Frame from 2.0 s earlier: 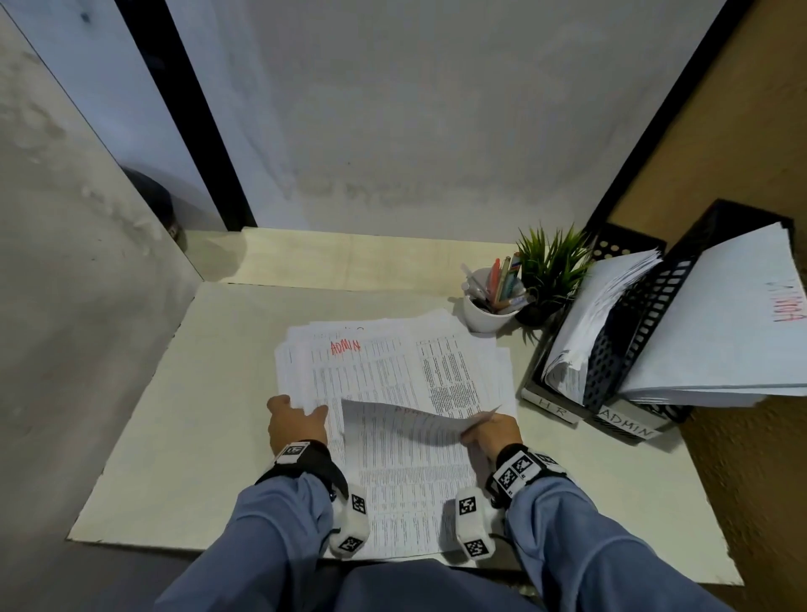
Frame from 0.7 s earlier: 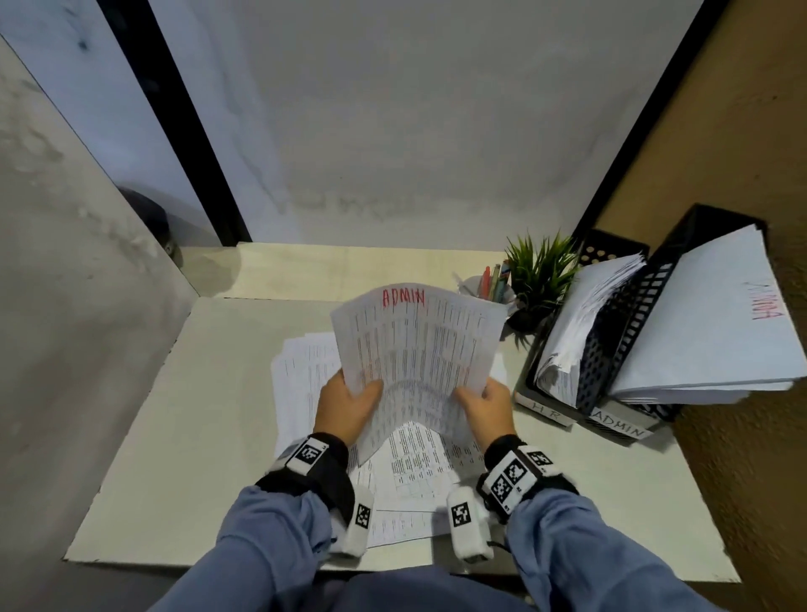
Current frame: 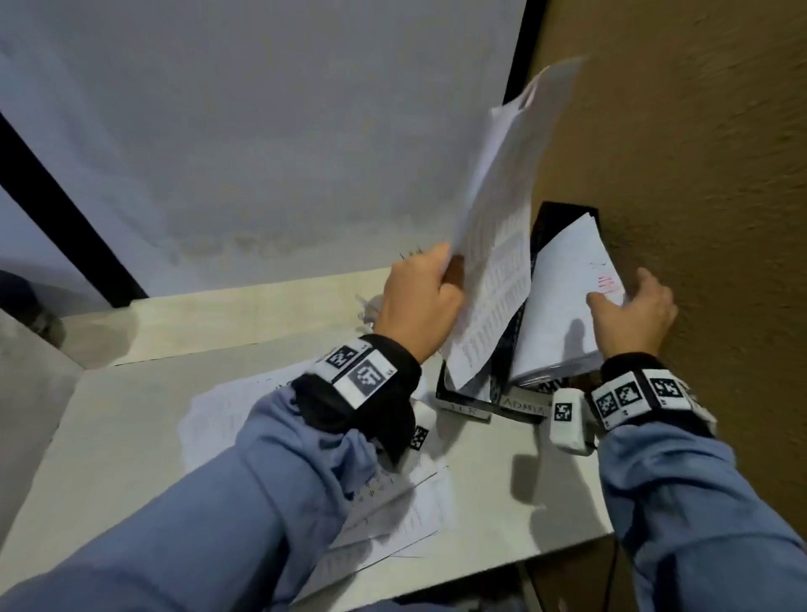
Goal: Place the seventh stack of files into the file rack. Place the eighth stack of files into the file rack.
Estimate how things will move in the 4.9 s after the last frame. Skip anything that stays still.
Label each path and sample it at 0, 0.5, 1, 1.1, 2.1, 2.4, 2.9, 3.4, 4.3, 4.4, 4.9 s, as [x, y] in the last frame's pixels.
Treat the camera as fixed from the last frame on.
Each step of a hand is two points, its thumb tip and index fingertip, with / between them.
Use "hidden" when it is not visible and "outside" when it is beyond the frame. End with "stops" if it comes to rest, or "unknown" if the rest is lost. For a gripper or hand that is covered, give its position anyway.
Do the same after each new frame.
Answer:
stack of papers marked ADMIN in red: [502, 240] [600, 255] [560, 290] [552, 304] [572, 304] stops
stack of papers marked HR in black: [378, 486] [378, 486] [378, 486] [378, 486] [378, 486] [355, 442] [359, 442] [360, 482] [357, 462] [359, 467] [360, 474]
left hand: [450, 267]/[448, 292] [543, 300]/[557, 263] [549, 354]/[537, 337] [538, 353]/[530, 345] [296, 470]/[272, 465] [322, 460]/[306, 453] [301, 465]/[303, 467] [254, 460]/[224, 469] [264, 474]/[276, 462] [238, 478]/[229, 462] [244, 481]/[229, 484]
right hand: [595, 294]/[642, 273] [590, 306]/[594, 312] [608, 291]/[606, 264] [595, 313]/[585, 284] [414, 444]/[415, 436] [407, 457]/[402, 450] [396, 457]/[392, 426] [401, 461]/[386, 450] [390, 450]/[386, 436] [390, 456]/[382, 440] [391, 460]/[382, 446]

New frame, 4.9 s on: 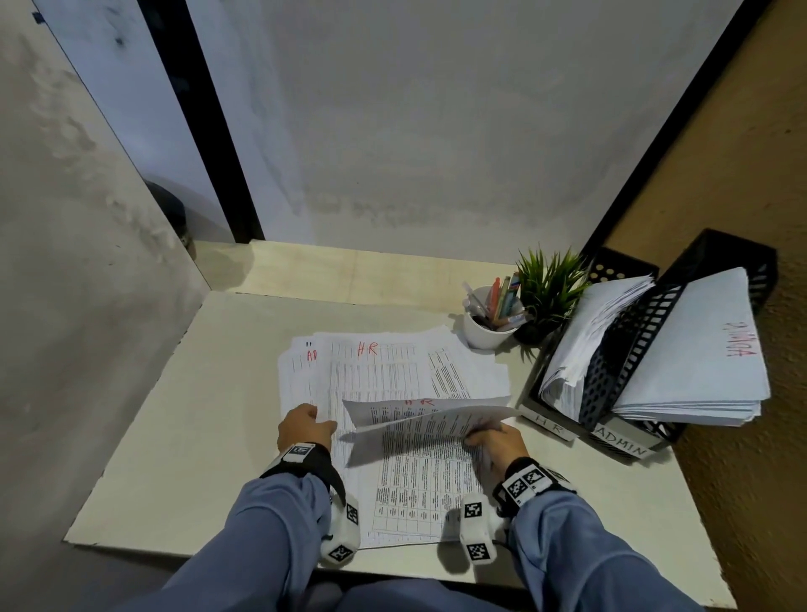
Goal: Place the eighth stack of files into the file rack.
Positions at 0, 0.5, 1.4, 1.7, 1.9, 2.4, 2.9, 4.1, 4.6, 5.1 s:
stack of papers marked HR in black: [426, 454] [429, 449] [434, 372] [465, 304] [509, 280] [609, 284] [648, 288] [589, 320] stops
stack of papers marked ADMIN in red: hidden [428, 456] [428, 456] [428, 456] [428, 456] [428, 456] [428, 456] [428, 456] [431, 417] [430, 457]
left hand: [329, 426]/[318, 424] [350, 436]/[365, 427] [392, 397]/[392, 396] [407, 324]/[414, 321] [456, 277]/[461, 290] [574, 259]/[569, 263] [617, 282]/[608, 281] [355, 412]/[342, 405] [388, 419]/[355, 412] [357, 455]/[388, 452]
right hand: [468, 451]/[464, 435] [476, 449]/[475, 435] [458, 402]/[462, 391] [510, 333]/[509, 319] [572, 307]/[611, 313] [623, 340]/[615, 334] [648, 306]/[635, 294] [479, 402]/[478, 392] [481, 439]/[489, 436] [489, 434]/[479, 428]

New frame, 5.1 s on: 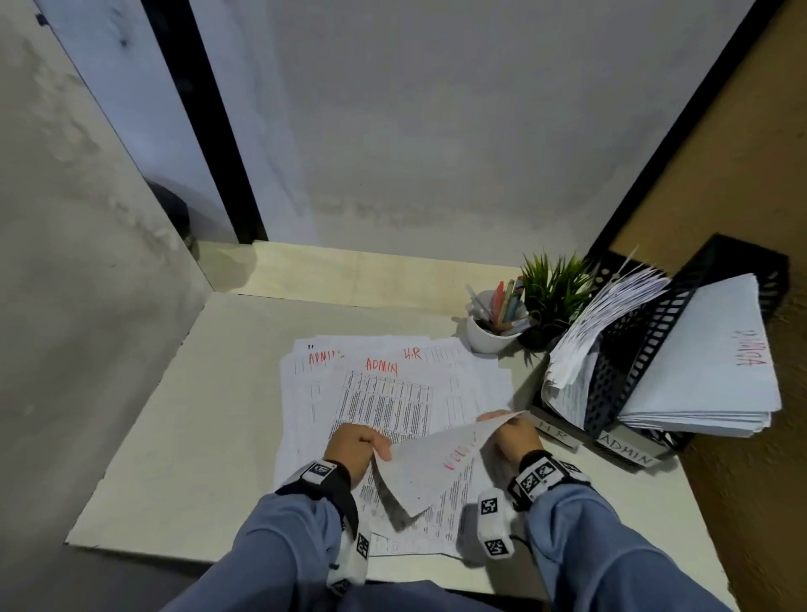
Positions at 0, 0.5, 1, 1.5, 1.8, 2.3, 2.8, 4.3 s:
stack of papers marked ADMIN in red: [431, 467] [413, 474] [421, 465] [421, 478] [422, 484] [423, 476] [431, 389] outside
left hand: [358, 460]/[390, 458] [343, 434]/[328, 420] [351, 445]/[371, 437] [331, 418]/[338, 420] [367, 423]/[356, 422] [350, 427]/[367, 420] [398, 370]/[397, 359] [697, 340]/[715, 320]
right hand: [492, 440]/[482, 434] [473, 442]/[474, 429] [474, 449]/[484, 427] [485, 448]/[480, 435] [488, 452]/[484, 440] [486, 457]/[485, 438] [478, 373]/[473, 356] [719, 379]/[731, 382]

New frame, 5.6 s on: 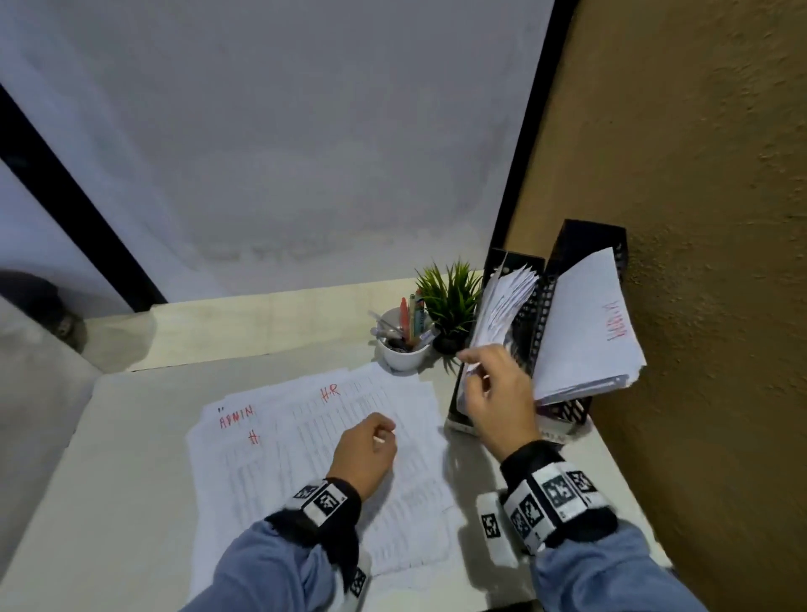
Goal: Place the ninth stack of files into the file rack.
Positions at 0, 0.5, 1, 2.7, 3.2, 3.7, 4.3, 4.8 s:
stack of papers marked HR in red: [359, 461] [359, 461] [327, 492] [310, 546] [312, 546] [315, 546] [304, 529] [321, 552]
left hand: [390, 437]/[397, 431] [303, 479]/[269, 476] [303, 499]/[320, 494] [296, 505]/[305, 500] [270, 482]/[245, 478] [282, 486]/[288, 489] [277, 508]/[286, 502] [253, 510]/[195, 526]
right hand: [477, 374]/[458, 358] [426, 479]/[424, 466] [411, 494]/[415, 482] [418, 482]/[417, 458] unknown

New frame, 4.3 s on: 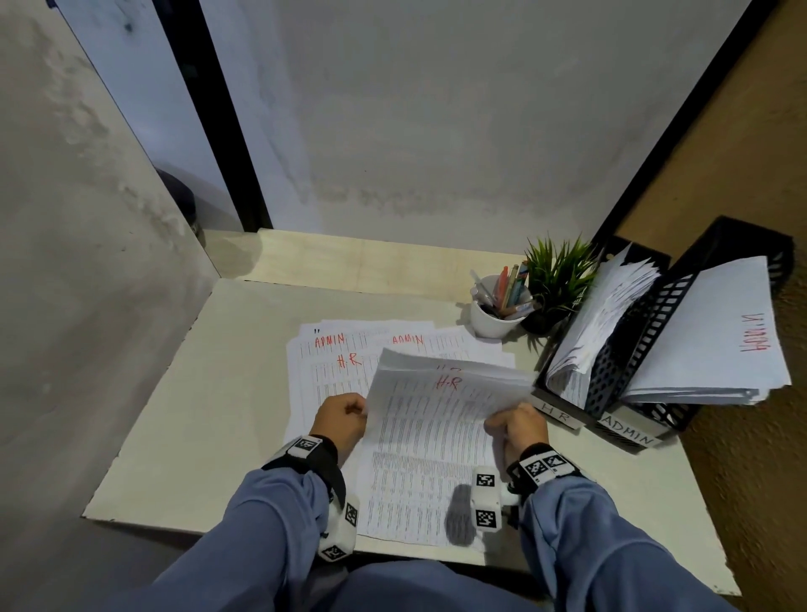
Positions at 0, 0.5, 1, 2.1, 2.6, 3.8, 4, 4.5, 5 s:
stack of papers marked HR in red: [435, 435] [431, 462] [428, 458] [440, 356] [443, 365] [629, 281] [606, 301] [597, 316] [597, 316]
left hand: [362, 426]/[374, 422] [337, 423]/[286, 422] [321, 400]/[325, 406] [399, 367]/[396, 360] [384, 383]/[388, 381] [601, 269]/[594, 274] [582, 309]/[578, 306] [519, 296]/[512, 304] [356, 399]/[339, 391]
right hand: [493, 431]/[500, 412] [486, 433]/[491, 420] [490, 431]/[496, 428] [465, 374]/[470, 360] [478, 375]/[478, 369] [660, 297]/[662, 306] [593, 332]/[600, 324] [574, 328]/[576, 329] [496, 435]/[493, 424]

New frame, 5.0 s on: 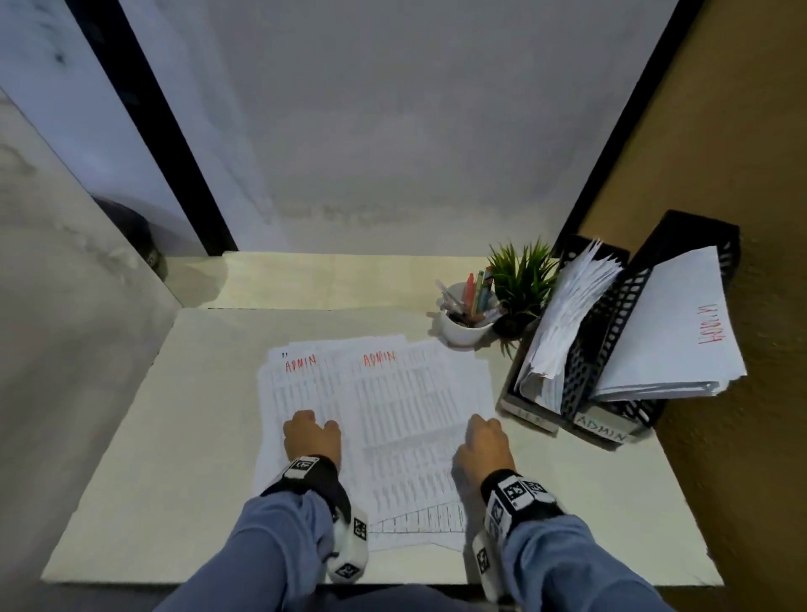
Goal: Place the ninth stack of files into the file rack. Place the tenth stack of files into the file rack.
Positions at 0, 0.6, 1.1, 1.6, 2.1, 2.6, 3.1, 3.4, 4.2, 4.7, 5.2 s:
stack of papers marked ADMIN in red: [401, 427] [411, 430] [401, 433] [404, 467] [401, 473] [399, 451] [397, 338] [403, 364] [769, 242] [733, 286] [674, 313]
left hand: [328, 424]/[311, 416] [365, 454]/[357, 454] [359, 466]/[365, 443] [299, 438]/[290, 435] [272, 428]/[284, 438] [325, 434]/[319, 436] [350, 351]/[343, 344] [372, 397]/[374, 403] [650, 313]/[657, 301] [639, 357]/[654, 319] [632, 371]/[623, 363]
right hand: [473, 447]/[470, 435] [464, 447]/[468, 441] [450, 420]/[468, 388] [462, 446]/[459, 429] [457, 445]/[450, 433] [452, 443]/[453, 428] [446, 341]/[441, 330] [449, 398]/[440, 400] [684, 366]/[689, 364] [758, 305]/[753, 289] [710, 333]/[733, 298]

